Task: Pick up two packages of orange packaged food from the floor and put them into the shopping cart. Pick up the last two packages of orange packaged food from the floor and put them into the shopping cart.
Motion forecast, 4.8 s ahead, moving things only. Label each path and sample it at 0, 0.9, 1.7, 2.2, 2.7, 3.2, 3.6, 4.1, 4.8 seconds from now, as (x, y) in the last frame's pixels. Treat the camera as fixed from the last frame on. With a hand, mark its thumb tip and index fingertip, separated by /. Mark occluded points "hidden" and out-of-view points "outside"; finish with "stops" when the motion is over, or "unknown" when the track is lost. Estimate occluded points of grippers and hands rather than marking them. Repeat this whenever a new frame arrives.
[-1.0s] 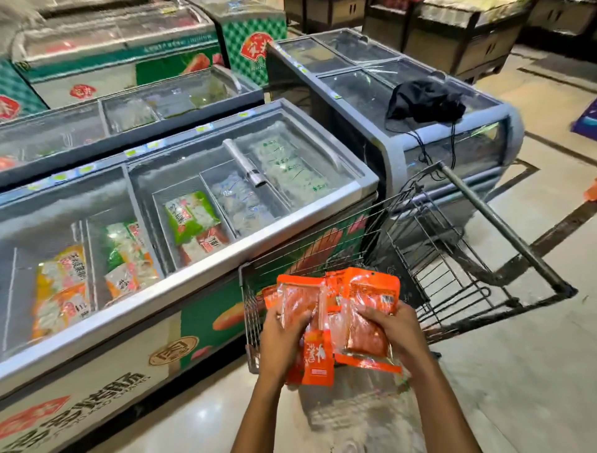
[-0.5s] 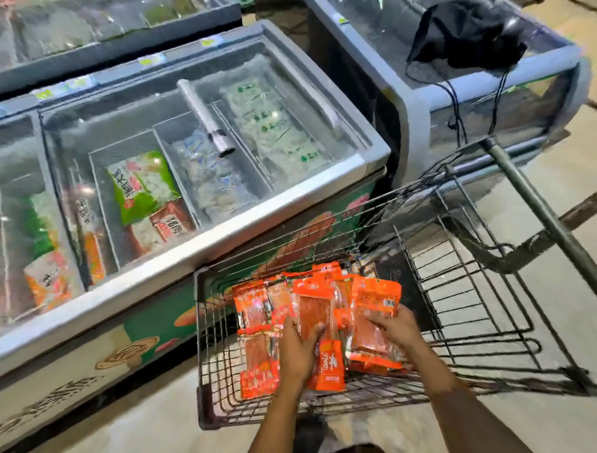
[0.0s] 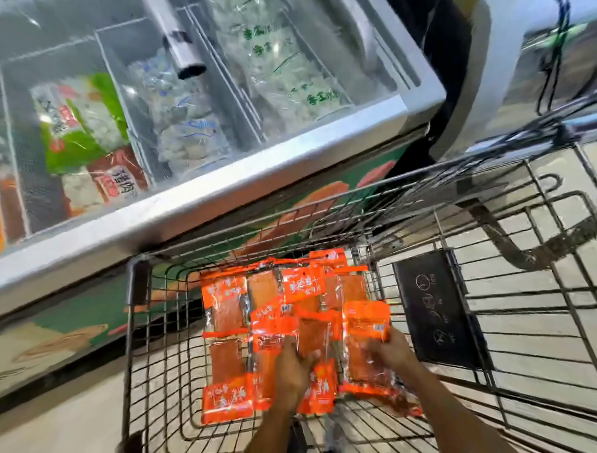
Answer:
orange food package: (315, 362) (317, 375) hidden hidden hidden hidden hidden hidden hidden
orange food package: (366, 348) (358, 367) hidden hidden hidden hidden hidden hidden hidden
left hand: (322, 351)/(307, 342) (306, 326)/(279, 304) unknown
right hand: (364, 353)/(368, 346) (364, 318)/(376, 302) unknown

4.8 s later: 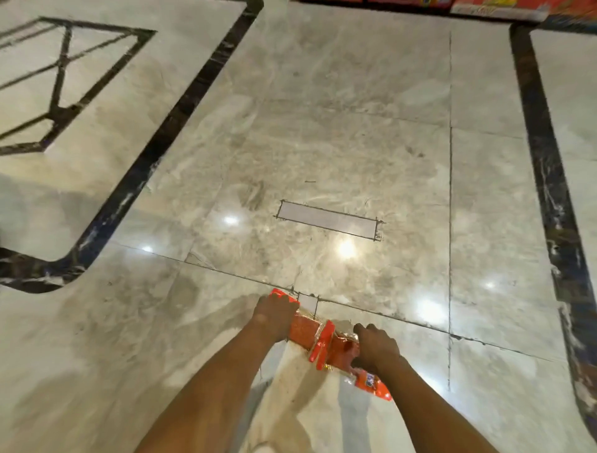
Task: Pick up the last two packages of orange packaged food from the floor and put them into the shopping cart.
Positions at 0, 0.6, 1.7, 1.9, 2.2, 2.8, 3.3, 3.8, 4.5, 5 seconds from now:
orange food package: (298, 325) (284, 331) hidden hidden hidden hidden hidden hidden hidden hidden
orange food package: (351, 360) (366, 366) hidden hidden hidden hidden hidden hidden hidden hidden

